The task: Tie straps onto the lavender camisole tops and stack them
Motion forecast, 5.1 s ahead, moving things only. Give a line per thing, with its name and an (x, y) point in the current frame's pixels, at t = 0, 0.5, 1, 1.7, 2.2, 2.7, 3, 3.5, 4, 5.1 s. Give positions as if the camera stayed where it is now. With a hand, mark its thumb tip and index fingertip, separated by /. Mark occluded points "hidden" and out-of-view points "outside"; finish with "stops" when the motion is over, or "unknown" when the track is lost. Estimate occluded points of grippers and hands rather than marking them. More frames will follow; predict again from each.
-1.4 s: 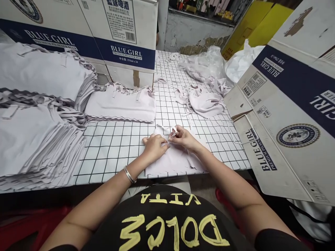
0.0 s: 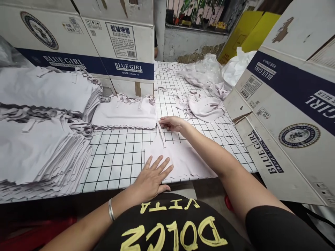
lavender camisole top: (178, 160) (180, 157) (184, 152) (189, 156) (182, 160) (193, 157) (193, 160) (191, 159) (189, 161) (187, 163)
left hand: (171, 189)/(174, 167) (206, 187)/(213, 171) (212, 173)/(214, 167) (197, 132)/(208, 141) (190, 113)/(189, 110) (203, 112)/(204, 109) (205, 117)/(207, 116) (194, 142)/(189, 143) (194, 151)/(192, 152) (194, 151)/(193, 154)
right hand: (160, 123)/(161, 120) (193, 125)/(198, 126) (191, 114)/(190, 113) (219, 144)/(217, 140) (205, 121)/(205, 120) (209, 115)/(206, 118) (209, 122)/(210, 123) (210, 132)/(211, 132) (197, 143)/(199, 143) (197, 148)/(197, 149)

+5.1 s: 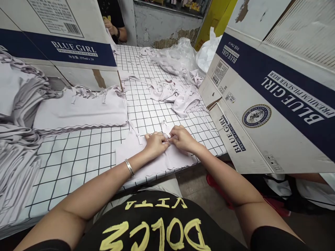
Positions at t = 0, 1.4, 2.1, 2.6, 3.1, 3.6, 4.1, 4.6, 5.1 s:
lavender camisole top: (157, 158) (153, 157) (103, 74) (93, 108) (91, 106) (81, 110) stops
lavender camisole top: hidden hidden hidden hidden hidden (167, 87) (173, 130) (174, 131) (173, 133)
left hand: (169, 143)/(168, 146) (127, 167)/(120, 166) (32, 67)/(41, 64) (70, 102)/(68, 101) (85, 105)/(69, 97) (150, 102)/(147, 94) (153, 114)/(152, 116) (165, 122)/(165, 126) (165, 107)/(157, 111)
right hand: (171, 139)/(171, 140) (183, 149)/(187, 145) (147, 66)/(151, 63) (119, 108)/(121, 104) (110, 109)/(110, 100) (162, 80)/(164, 83) (178, 108)/(183, 102) (181, 124)/(181, 124) (184, 125)/(183, 126)

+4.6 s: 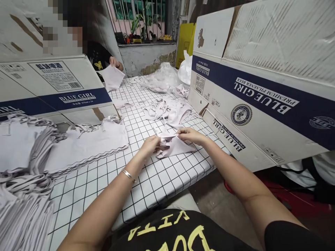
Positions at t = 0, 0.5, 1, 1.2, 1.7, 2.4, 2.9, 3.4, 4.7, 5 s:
lavender camisole top: (173, 145) (171, 148) (170, 147) (169, 147) (180, 145) (161, 106) (162, 103) (174, 165) (170, 168) (167, 173)
left hand: (162, 139)/(163, 142) (158, 127)/(152, 132) (174, 160)/(172, 154) (184, 158)/(180, 156) (179, 136)/(181, 135) (124, 82)/(124, 77) (127, 116)/(126, 116) (144, 189)/(143, 192) (154, 166)/(160, 168) (152, 159)/(157, 157)
right hand: (177, 137)/(178, 137) (179, 139)/(179, 140) (182, 157)/(188, 151) (189, 162)/(193, 161) (196, 135)/(199, 135) (192, 110)/(193, 106) (200, 109)/(202, 106) (207, 168)/(206, 163) (145, 122)/(144, 122) (170, 179)/(165, 168)

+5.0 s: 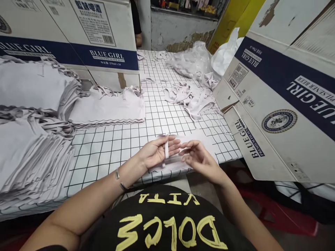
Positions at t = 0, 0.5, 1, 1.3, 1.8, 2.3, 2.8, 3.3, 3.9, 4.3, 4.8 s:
lavender camisole top: (181, 155) (182, 152) (178, 155) (177, 155) (177, 156) (177, 156) (177, 156) (179, 151) (180, 144) (183, 150) (184, 155)
left hand: (169, 138)/(175, 138) (169, 126)/(172, 123) (167, 147)/(165, 145) (169, 145)/(168, 146) (170, 144)/(167, 147) (169, 144)/(167, 147) (170, 145)/(167, 148) (167, 162)/(169, 144) (206, 180)/(213, 164) (203, 125)/(214, 138) (208, 128)/(210, 128)
right hand: (186, 160)/(183, 149) (175, 162)/(170, 167) (180, 135)/(180, 134) (173, 139)/(175, 137) (171, 141)/(172, 141) (172, 141)/(171, 141) (168, 143)/(169, 142) (181, 123)/(185, 126) (191, 95)/(196, 96) (224, 123)/(217, 129) (214, 160)/(212, 160)

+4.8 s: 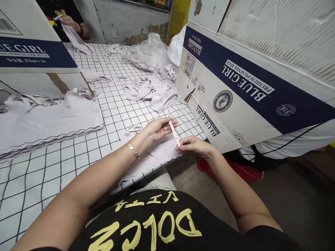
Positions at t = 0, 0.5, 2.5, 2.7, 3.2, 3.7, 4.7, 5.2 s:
lavender camisole top: (152, 152) (151, 150) (150, 152) (150, 152) (150, 152) (154, 149) (47, 115) (57, 114)
left hand: (170, 119)/(171, 119) (162, 139)/(157, 138) unknown
right hand: (179, 149)/(178, 149) (170, 128)/(171, 126) (159, 136)/(161, 136) (160, 136)/(161, 136) (157, 131)/(161, 131) (186, 141)/(187, 143) (85, 111)/(88, 111) (124, 100)/(124, 98)

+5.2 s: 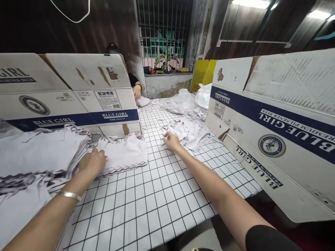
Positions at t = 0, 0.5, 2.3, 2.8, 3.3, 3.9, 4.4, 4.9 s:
lavender camisole top: (121, 152) (112, 155) stops
lavender camisole top: (178, 132) (180, 131) (185, 176) (183, 179) (184, 176) (187, 192) (177, 200) (176, 196)
left hand: (110, 155)/(108, 157) (176, 139)/(176, 139) unknown
right hand: (164, 141)/(164, 139) (181, 117)/(180, 119) (148, 194)/(149, 199) (211, 191)/(209, 186) (214, 176)/(214, 178) (225, 199)/(229, 202) (172, 174)/(175, 174) (148, 159)/(149, 158)

